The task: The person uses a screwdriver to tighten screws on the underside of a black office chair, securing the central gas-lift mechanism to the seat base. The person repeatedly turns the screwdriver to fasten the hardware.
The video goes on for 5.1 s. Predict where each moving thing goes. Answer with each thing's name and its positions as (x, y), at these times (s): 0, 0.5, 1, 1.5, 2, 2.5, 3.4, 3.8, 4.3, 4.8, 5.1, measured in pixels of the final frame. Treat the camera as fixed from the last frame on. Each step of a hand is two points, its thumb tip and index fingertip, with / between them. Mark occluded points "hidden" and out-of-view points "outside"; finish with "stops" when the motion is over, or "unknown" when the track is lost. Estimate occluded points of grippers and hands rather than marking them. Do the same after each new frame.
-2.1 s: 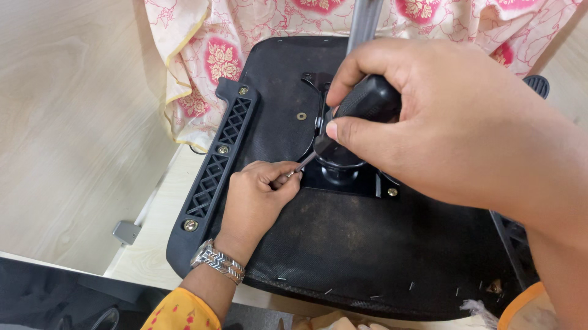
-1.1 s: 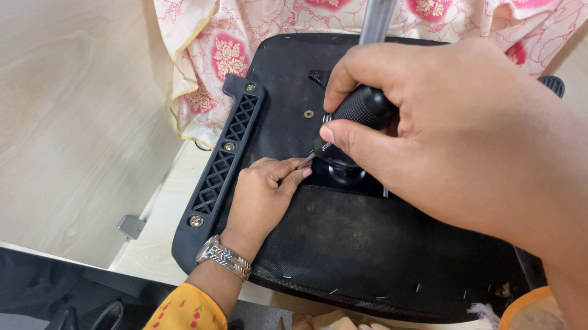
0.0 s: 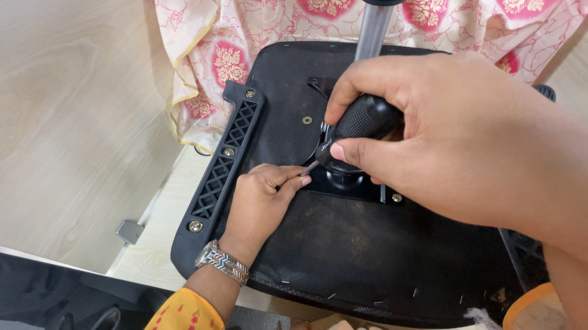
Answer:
black-handled screwdriver: (349, 128) (360, 123) (344, 114) (334, 128) (337, 114) (325, 120) (336, 100) (324, 112) (325, 117) (324, 106) (305, 114)
right hand: (355, 154)/(359, 125) (340, 139)/(371, 91) (327, 134)/(359, 93) (335, 147)/(333, 106) (323, 134)/(338, 92) (307, 144)/(321, 106) (310, 114)/(340, 62) (306, 133)/(317, 91) (314, 151)/(302, 99) (305, 127)/(312, 66) (295, 140)/(296, 84)

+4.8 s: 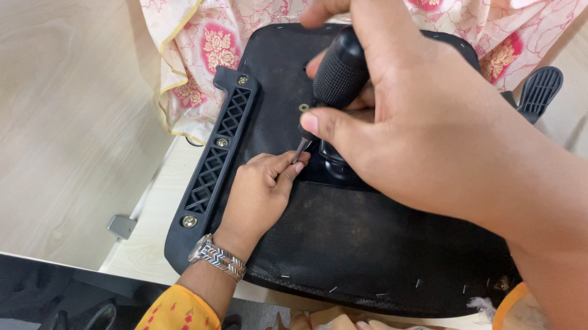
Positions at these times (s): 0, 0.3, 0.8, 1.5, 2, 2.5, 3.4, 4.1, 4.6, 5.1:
black-handled screwdriver: (329, 93) (307, 102) (318, 91) (331, 87) (312, 95) (329, 89) (337, 110) (343, 110) (340, 111) (331, 100)
right hand: (307, 116)/(316, 48) (297, 131)/(298, 68) (297, 111)/(307, 31) (304, 110)/(323, 6) (278, 117)/(303, 53) (304, 108)/(322, 42) (313, 135)/(320, 74) (319, 126)/outside (308, 117)/(327, 88) (313, 112)/(337, 63)

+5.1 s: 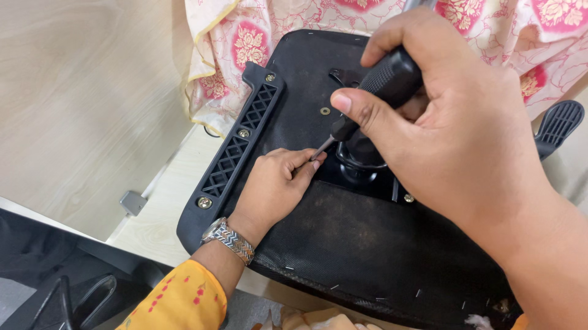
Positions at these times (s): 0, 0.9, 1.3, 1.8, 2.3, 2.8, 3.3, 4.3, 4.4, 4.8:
black-handled screwdriver: (367, 99) (362, 98) (354, 97) (351, 103) (364, 103) (359, 101) (352, 104) (360, 99) (360, 94) (366, 88)
right hand: (349, 107)/(378, 66) (350, 118)/(354, 58) (331, 118)/(356, 55) (337, 130)/(340, 65) (352, 118)/(370, 80) (351, 121)/(348, 66) (335, 129)/(336, 28) (335, 110)/(351, 58) (352, 112)/(358, 51) (342, 102)/(376, 40)

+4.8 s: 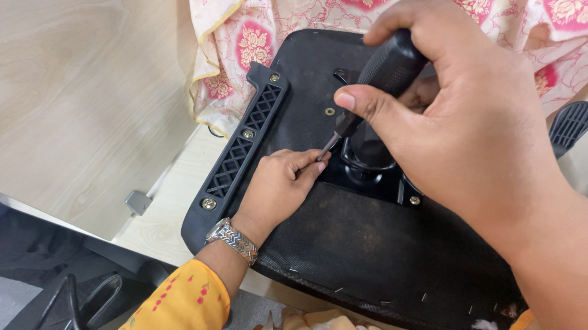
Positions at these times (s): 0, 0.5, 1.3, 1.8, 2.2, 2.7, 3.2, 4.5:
black-handled screwdriver: (373, 90) (372, 90) (367, 88) (370, 93) (375, 92) (359, 91) (348, 91) (440, 136)
left hand: (323, 165)/(327, 153) (324, 166)/(327, 154) (321, 168)/(325, 154) (321, 173)/(325, 152) (304, 161)/(323, 143) (321, 163)/(321, 152) stops
right hand: (349, 103)/(384, 41) (364, 98)/(369, 33) (362, 96)/(372, 24) (359, 94)/(380, 28) (362, 91)/(390, 45) (345, 89)/(363, 41) (337, 88)/(347, 44) (441, 57)/(439, 72)

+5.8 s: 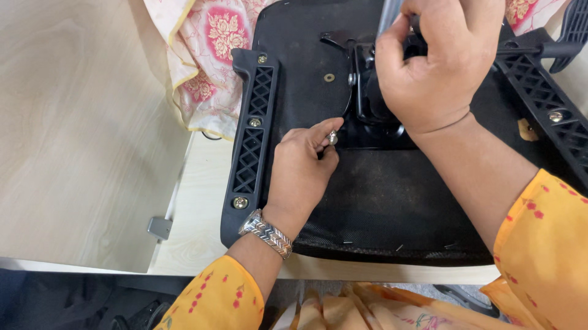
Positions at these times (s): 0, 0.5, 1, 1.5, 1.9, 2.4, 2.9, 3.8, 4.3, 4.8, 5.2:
black-handled screwdriver: (415, 44) (409, 40) (409, 38) (411, 41) (412, 42) (423, 19) (420, 29) (412, 52) (433, 44) (399, 81) (442, 68)
left hand: (329, 149)/(339, 119) (324, 141)/(334, 116) (334, 146)/(334, 111) (337, 139)/(336, 123) (336, 129)/(335, 129) (339, 141)/(339, 133) (339, 143)/(336, 132) (339, 141)/(333, 126) stops
right hand: (415, 39)/(407, 26) (404, 41)/(406, 25) (404, 37)/(403, 13) (405, 39)/(407, 20) stops

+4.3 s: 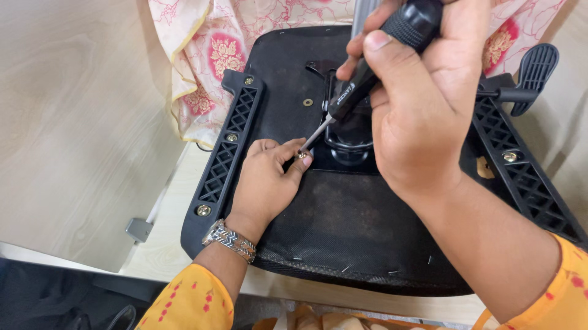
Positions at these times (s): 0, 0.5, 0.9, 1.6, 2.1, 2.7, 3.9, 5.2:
black-handled screwdriver: (367, 72) (338, 103) (372, 94) (358, 91) (351, 89) (347, 91) (341, 90) (325, 68)
right hand: (376, 45)/(401, 6) (326, 95)/(341, 49) (363, 82)/(386, 39) (345, 84)/(367, 43) (337, 82)/(357, 35) (336, 85)/(353, 42) (319, 93)/(336, 46) (314, 81)/(323, 27)

